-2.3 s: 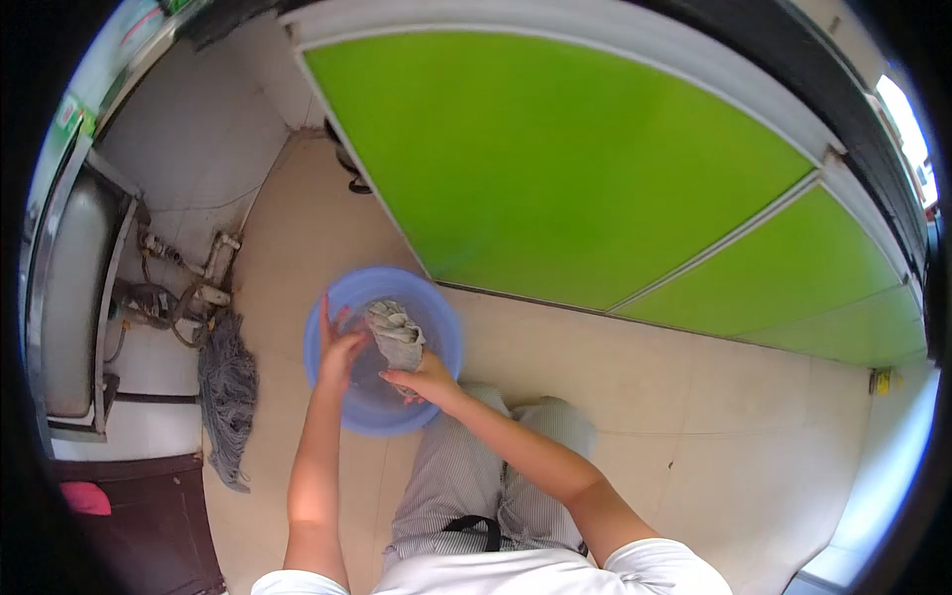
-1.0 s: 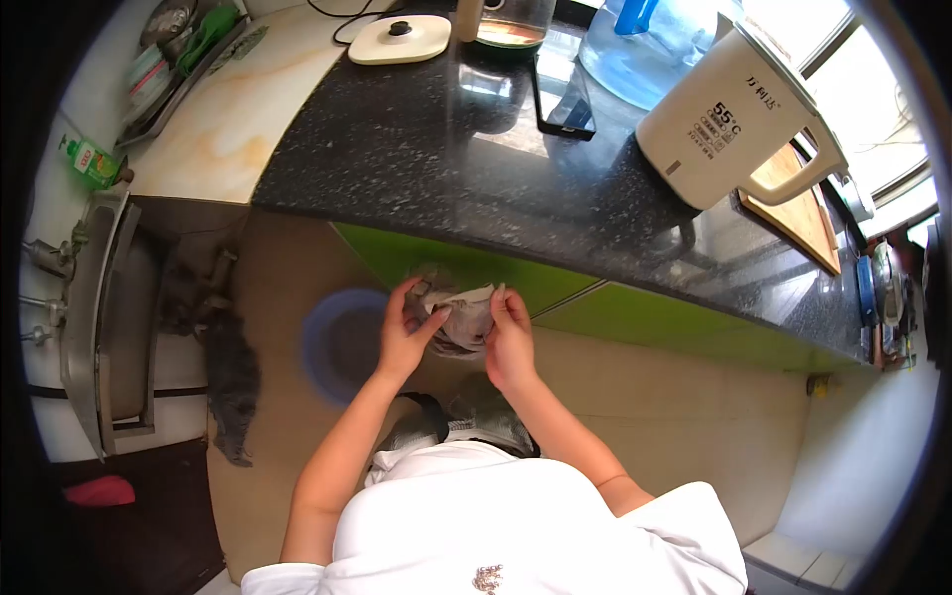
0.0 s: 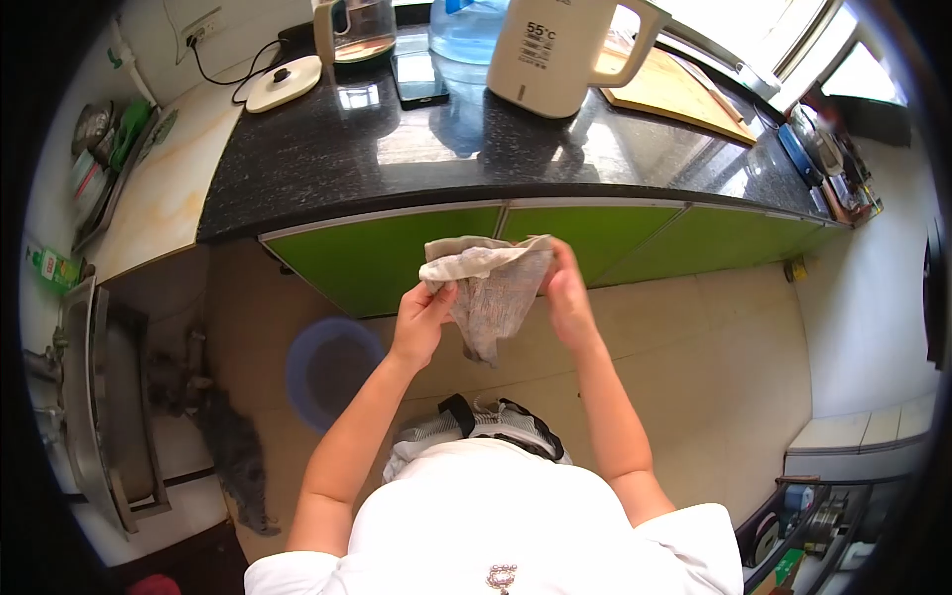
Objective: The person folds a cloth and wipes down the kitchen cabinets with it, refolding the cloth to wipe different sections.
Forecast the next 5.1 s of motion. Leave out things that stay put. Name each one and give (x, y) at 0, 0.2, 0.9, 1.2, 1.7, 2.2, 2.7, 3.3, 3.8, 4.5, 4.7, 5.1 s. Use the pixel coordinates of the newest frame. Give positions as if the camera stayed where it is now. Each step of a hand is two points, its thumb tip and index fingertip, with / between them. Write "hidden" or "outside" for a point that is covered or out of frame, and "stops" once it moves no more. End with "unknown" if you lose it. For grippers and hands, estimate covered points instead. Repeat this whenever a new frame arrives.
grey cleaning cloth: (488, 289) (471, 283) (475, 272) (462, 296) (441, 293) (464, 316) (459, 295) (425, 316) (451, 304) (420, 282) (441, 282) (450, 285)
left hand: (448, 285)/(461, 281) (436, 266)/(448, 255) (459, 330)/(465, 317) (435, 279)/(451, 277) (415, 286)/(419, 264) (440, 314)/(453, 305) (419, 284)/(422, 295) (406, 292)/(408, 298) (482, 336)/(481, 303) (410, 272)/(409, 249) (418, 287)/(417, 253) (433, 293)/(420, 278)
right hand: (560, 273)/(539, 242) (510, 297)/(502, 283) (516, 239)/(511, 218) (490, 303)/(492, 281) (489, 287)/(486, 289) (477, 288)/(477, 282) (500, 286)/(512, 276) (442, 331)/(455, 309) (481, 295)/(473, 275) (467, 324)/(484, 265) (448, 312)/(458, 280) (465, 307)/(487, 268)

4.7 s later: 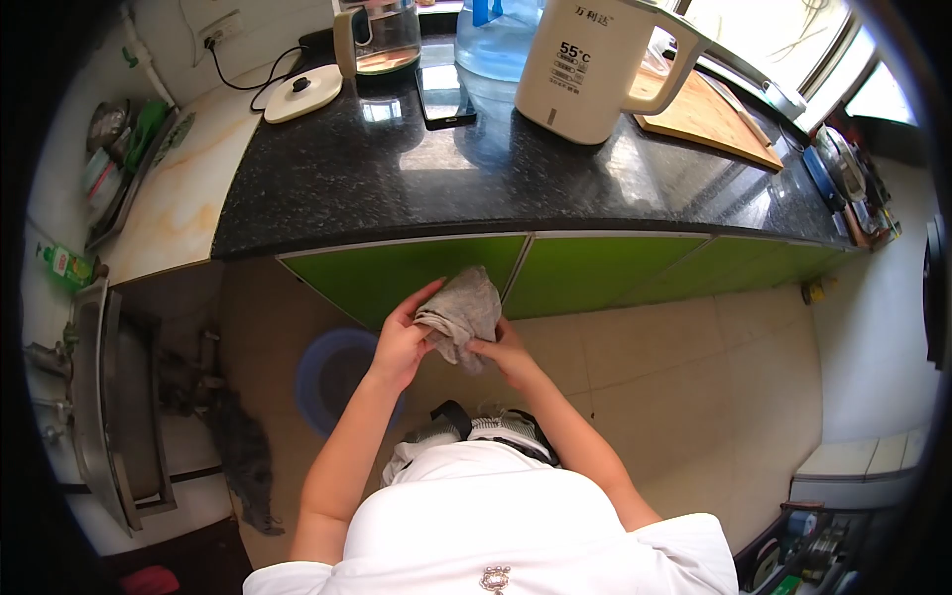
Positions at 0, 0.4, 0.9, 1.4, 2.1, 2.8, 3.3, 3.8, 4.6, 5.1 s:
grey cleaning cloth: (463, 312) (471, 314) (510, 274) (415, 270) (519, 262) (351, 275) (396, 268) (533, 262) (356, 299) (517, 293)
left hand: (438, 320)/(439, 283) (453, 322)/(440, 304) (485, 279)/(480, 256) (361, 286)/(372, 290) (500, 259)/(491, 254) (322, 279)/(324, 274) (373, 266)/(367, 258) (521, 264)/(509, 256) (339, 300)/(336, 294) (515, 301)/(497, 306)
right hand: (468, 343)/(479, 308) (485, 337)/(509, 298) (544, 287)/(523, 286) (421, 269)/(435, 263) (546, 276)/(588, 268) (356, 281)/(381, 280) (420, 270)/(434, 277) (556, 266)/(571, 278) (370, 309)/(395, 308) (525, 291)/(504, 305)

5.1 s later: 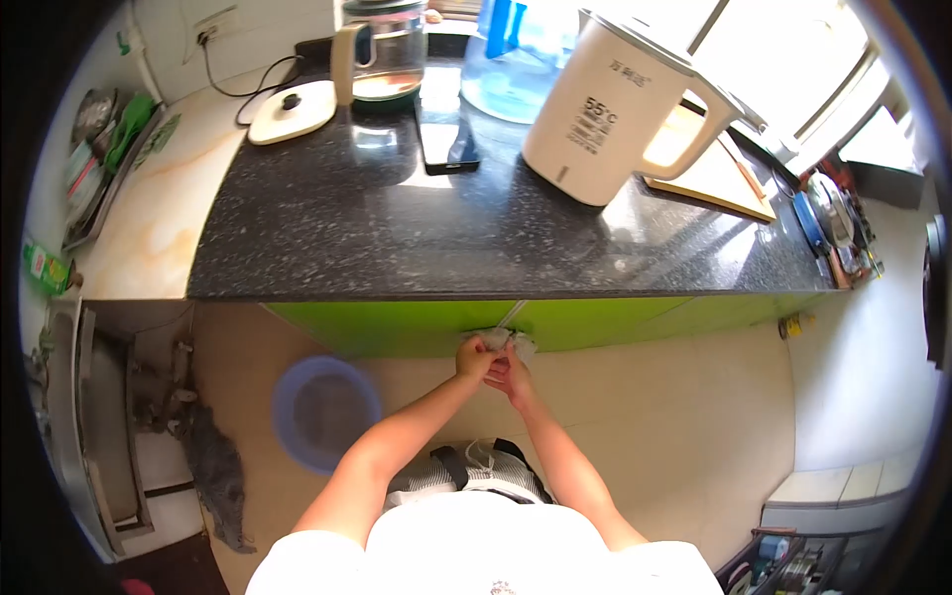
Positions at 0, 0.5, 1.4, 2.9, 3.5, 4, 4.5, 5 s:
grey cleaning cloth: (503, 342) (449, 344) (560, 334) (482, 336) (351, 333) (587, 317) (515, 323) (409, 345)
left hand: (500, 350)/(483, 355) (434, 357)/(420, 354) (543, 344)/(538, 339) (476, 339)/(480, 339) (346, 335)/(332, 336) (586, 324)/(576, 324) (489, 351)/(469, 324) (411, 373)/(386, 340)
right hand: (512, 343)/(488, 353) (455, 349)/(444, 357) (558, 337)/(554, 349) (502, 335)/(501, 343) (376, 333)/(375, 341) (612, 317)/(602, 324) (522, 327)/(527, 337) (406, 368)/(415, 366)

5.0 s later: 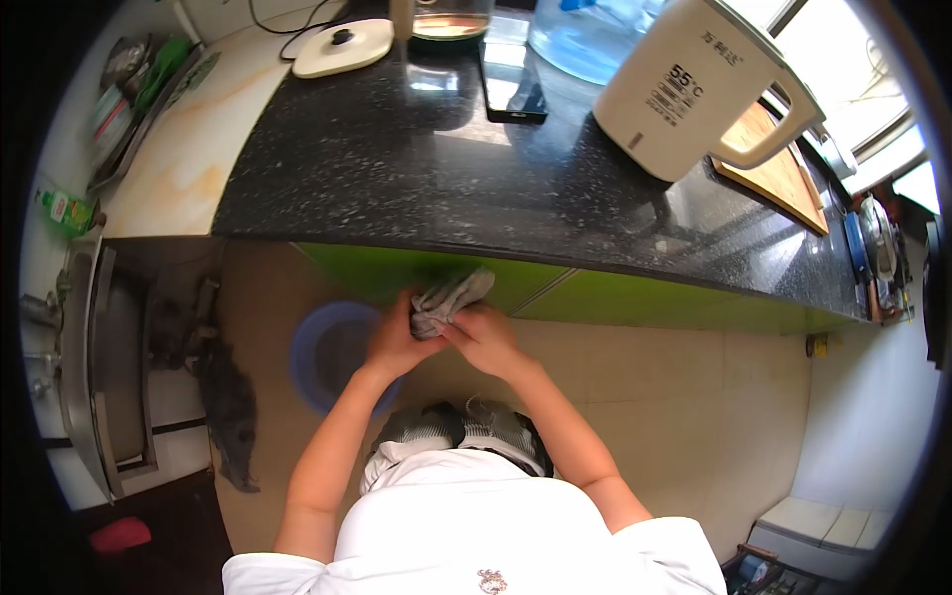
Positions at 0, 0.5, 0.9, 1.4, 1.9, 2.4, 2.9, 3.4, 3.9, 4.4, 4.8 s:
grey cleaning cloth: (448, 300) (425, 308) (432, 311) (451, 333) (434, 351) (404, 340) (426, 352) (465, 352) (473, 328) (486, 341) (472, 348)
left hand: (447, 332)/(424, 293) (401, 307)/(422, 307) (414, 329)/(413, 321) (389, 348)/(387, 341) (379, 324)/(397, 322) (353, 336)/(383, 315) (406, 348)/(414, 334) (428, 341)/(426, 350) (430, 341)/(426, 337) (442, 346)/(445, 334) (455, 347)/(459, 338)
right hand: (442, 326)/(451, 324) (434, 341)/(444, 336) (469, 326)/(466, 317) (528, 312)/(521, 307) (444, 358)/(435, 340) (490, 379)/(499, 374) (456, 337)/(460, 331) (506, 329)/(509, 328) (502, 342)/(531, 301) (528, 329)/(539, 314) (474, 363)/(516, 308)

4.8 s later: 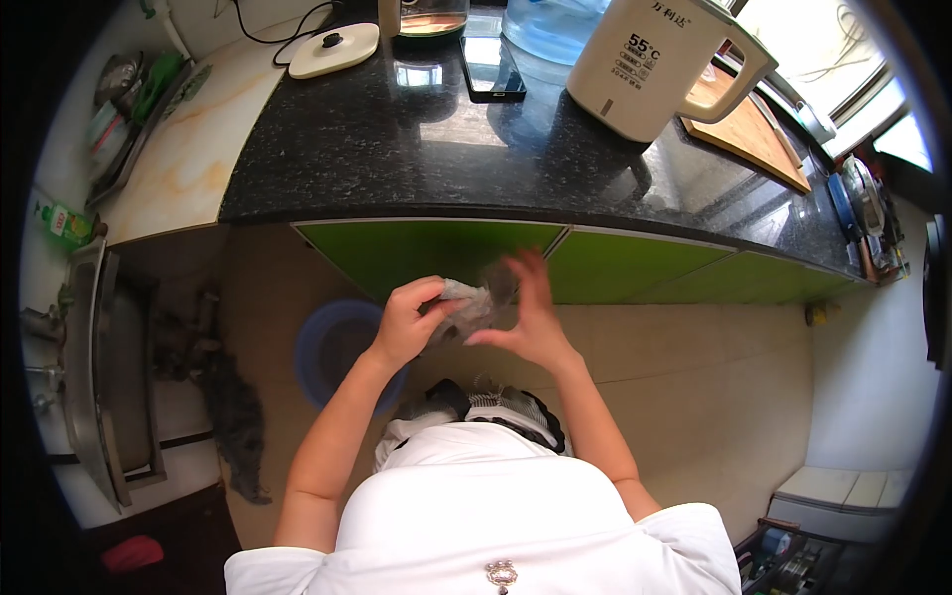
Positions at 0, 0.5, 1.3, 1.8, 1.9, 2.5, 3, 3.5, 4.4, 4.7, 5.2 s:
grey cleaning cloth: (474, 303) (431, 306) (468, 325) (426, 310) (434, 316) (498, 272) (529, 254) (515, 249) (352, 248) (420, 244) (568, 251)
left hand: (458, 304)/(461, 294) (397, 303)/(391, 299) (425, 308)/(423, 284) (413, 304)/(423, 279) (420, 306)/(429, 279) (456, 331)/(465, 322) (519, 267)/(518, 261) (508, 259)/(493, 261) (334, 253)/(335, 259) (402, 249)/(400, 256) (558, 259)/(555, 267)
right hand: (477, 321)/(513, 264) (462, 317)/(455, 291) (534, 330)/(490, 324) (463, 323)/(482, 261) (453, 321)/(464, 269) (518, 281)/(527, 261) (569, 284)/(599, 274) (516, 270)/(520, 266) (358, 264)/(363, 266) (428, 260)/(435, 266) (576, 266)/(578, 267)

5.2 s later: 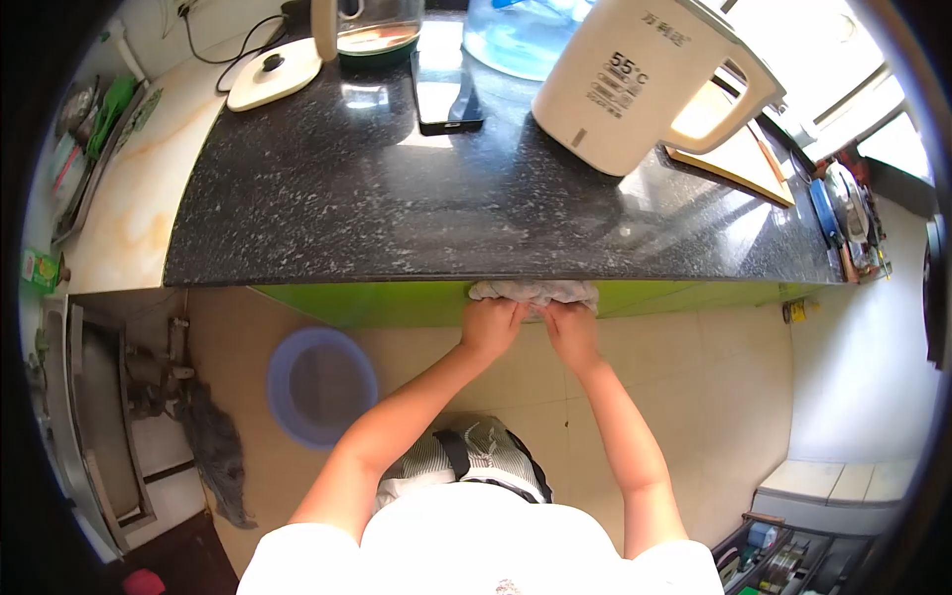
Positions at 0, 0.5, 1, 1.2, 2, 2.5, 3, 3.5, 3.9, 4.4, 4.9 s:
grey cleaning cloth: (533, 293) (351, 303) (332, 306) (392, 305) (471, 303) (340, 314) (424, 313) (432, 320) (349, 327) (459, 327) (410, 328)
left hand: (522, 303)/(519, 310) (332, 317)/(332, 319) (323, 320)/(322, 322) (384, 322)/(380, 323) (460, 322)/(454, 325) (323, 326)/(323, 328) (417, 324)/(416, 323) (419, 330)/(419, 330) (336, 336)/(337, 336) (458, 337)/(460, 336) (401, 339)/(403, 343)
right hand: (542, 309)/(544, 309) (350, 322)/(346, 315) (333, 321)/(336, 318) (393, 320)/(393, 318) (479, 323)/(475, 315) (336, 330)/(340, 328) (433, 329)/(431, 328) (434, 335)/(441, 338) (346, 340)/(351, 338) (460, 338)/(467, 333) (405, 342)/(421, 342)

